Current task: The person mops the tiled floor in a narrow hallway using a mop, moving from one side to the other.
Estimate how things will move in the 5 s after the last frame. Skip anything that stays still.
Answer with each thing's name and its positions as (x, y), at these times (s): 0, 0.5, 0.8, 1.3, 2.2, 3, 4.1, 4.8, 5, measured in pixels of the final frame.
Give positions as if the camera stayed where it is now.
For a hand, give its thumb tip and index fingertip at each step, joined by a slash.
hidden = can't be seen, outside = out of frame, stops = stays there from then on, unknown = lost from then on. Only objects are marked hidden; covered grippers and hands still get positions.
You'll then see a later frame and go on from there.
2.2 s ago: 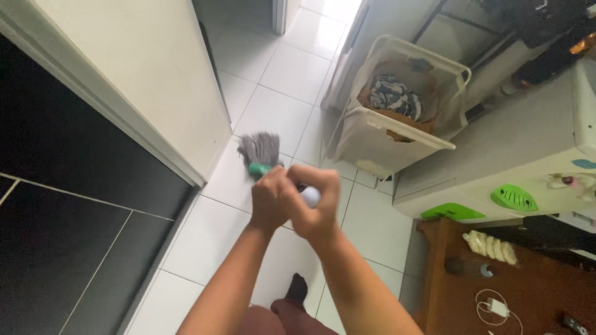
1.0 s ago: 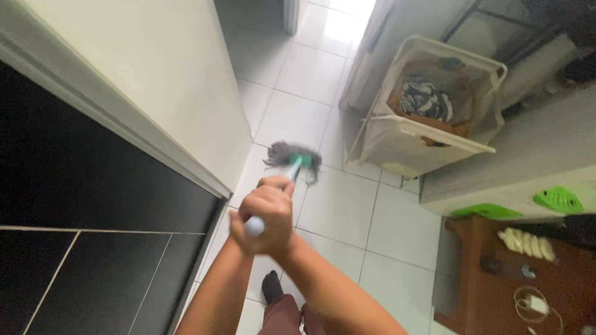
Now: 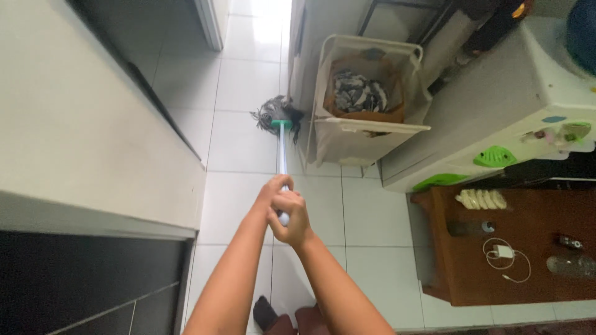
grey string mop with pale blue handle: (282, 127) (287, 205) (291, 202) (296, 171) (453, 311) (489, 270) (482, 281) (503, 302) (503, 242)
left hand: (288, 181)/(290, 186) (343, 180)/(345, 178) (352, 188)/(344, 186) (331, 205)/(319, 205) (489, 284)/(477, 283) (515, 279)/(510, 270) (517, 255)/(500, 247) (518, 263)/(514, 255) (493, 247)/(487, 237)
right hand: (270, 211)/(280, 215) (338, 168)/(343, 179) (345, 210)/(363, 214) (331, 258)/(346, 262) outside outside outside outside (567, 322)/(559, 309)

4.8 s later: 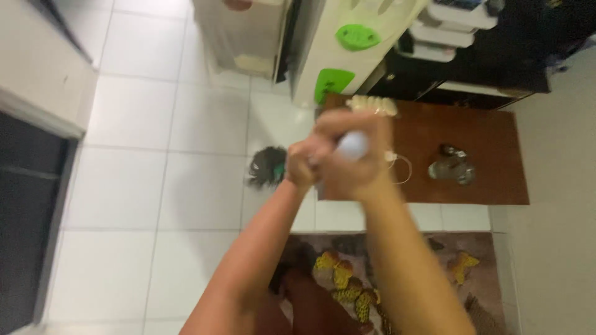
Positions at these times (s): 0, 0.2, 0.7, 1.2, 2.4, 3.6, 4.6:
grey string mop with pale blue handle: (274, 168) (298, 122) (281, 157) (329, 228) (296, 117) outside outside
left hand: (328, 151)/(327, 145) (323, 147)/(321, 140) (348, 141)/(343, 130) (366, 173)/(350, 173) (342, 125)/(333, 125) (111, 4)/outside outside
right hand: (313, 143)/(322, 150) (300, 166)/(305, 160) (364, 65)/(370, 97) (386, 84)/(395, 107) (346, 103)/(360, 113) outside outside

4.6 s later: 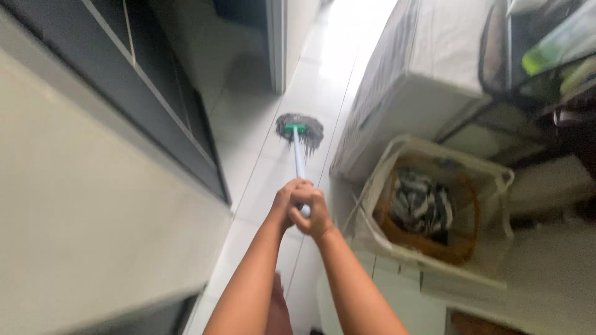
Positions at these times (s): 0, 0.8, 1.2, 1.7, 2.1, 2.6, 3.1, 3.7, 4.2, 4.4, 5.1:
grey string mop with pale blue handle: (295, 130) (306, 20) outside outside outside outside outside outside outside outside outside
left hand: (307, 190)/(311, 184) (303, 90)/(310, 84) (339, 20)/(339, 21) outside outside outside outside outside outside outside outside
right hand: (292, 207)/(298, 204) (288, 81)/(293, 82) outside outside outside outside outside outside outside outside outside

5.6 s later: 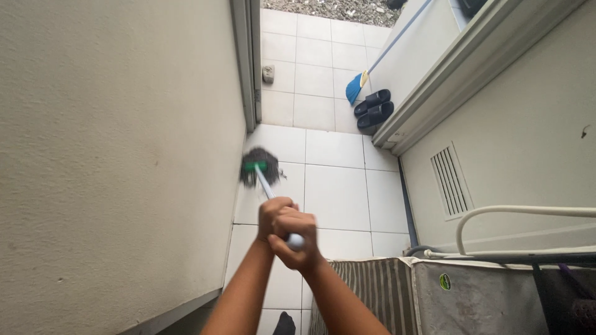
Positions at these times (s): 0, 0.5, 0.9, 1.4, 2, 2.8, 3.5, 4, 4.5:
grey string mop with pale blue handle: (257, 168) (274, 164) (274, 136) (266, 198) (274, 157) (285, 205) (299, 160) (336, 173) (359, 110)
left hand: (301, 209)/(292, 211) (342, 187)/(333, 190) (304, 197)/(295, 204) (341, 179)/(330, 188) (312, 195)/(301, 203) (340, 200)/(325, 205) (321, 200)/(307, 204) (359, 193)/(354, 194) (341, 144)/(338, 141)
right hand: (273, 239)/(287, 240) (333, 191)/(340, 201) (288, 220)/(300, 226) (331, 175)/(334, 187) (298, 215)/(304, 222) (325, 214)/(331, 216) (308, 208)/(309, 213) (348, 199)/(347, 206) (339, 105)/(345, 118)

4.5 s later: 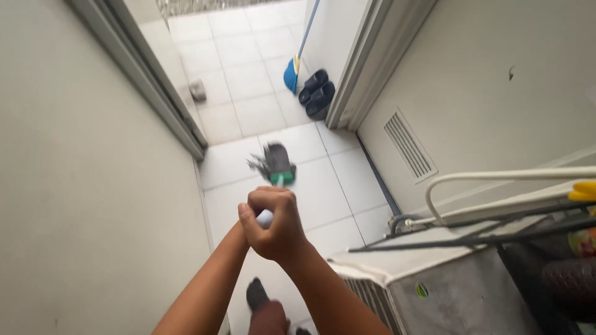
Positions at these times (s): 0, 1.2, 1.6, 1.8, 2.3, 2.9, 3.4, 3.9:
grey string mop with pale blue handle: (281, 175) (342, 121) (353, 109) (356, 118) (360, 122) (353, 123) (339, 120) (330, 111)
left hand: (281, 201)/(279, 198) (333, 144)/(328, 153) (349, 155)/(344, 155) (351, 155)/(348, 153) (352, 159)/(346, 160) (363, 162)/(358, 161) (352, 158)/(343, 154) (325, 151)/(321, 163)
right hand: (246, 207)/(259, 218) (327, 112)/(337, 128) (335, 136)/(342, 146) (344, 123)/(354, 137) (339, 138)/(350, 145) (357, 132)/(366, 145) (337, 131)/(341, 134) (297, 141)/(305, 147)

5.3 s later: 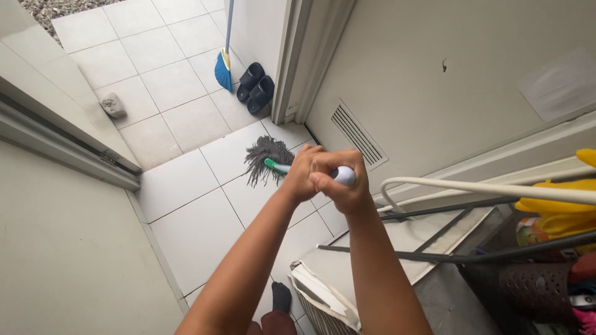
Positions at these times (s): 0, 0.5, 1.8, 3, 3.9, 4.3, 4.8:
grey string mop with pale blue handle: (273, 165) (253, 213) (307, 185) (339, 208) outside outside (323, 254)
left hand: (333, 177)/(325, 169) (351, 182)/(337, 183) (361, 189)/(354, 185) (403, 223)/(398, 210) (292, 296)/(282, 300) (306, 305)/(302, 295) (364, 247)/(366, 243)
right hand: (315, 181)/(327, 188) (368, 145)/(372, 163) (350, 193)/(363, 197) (429, 235)/(438, 240) outside outside (324, 311)/(337, 306)

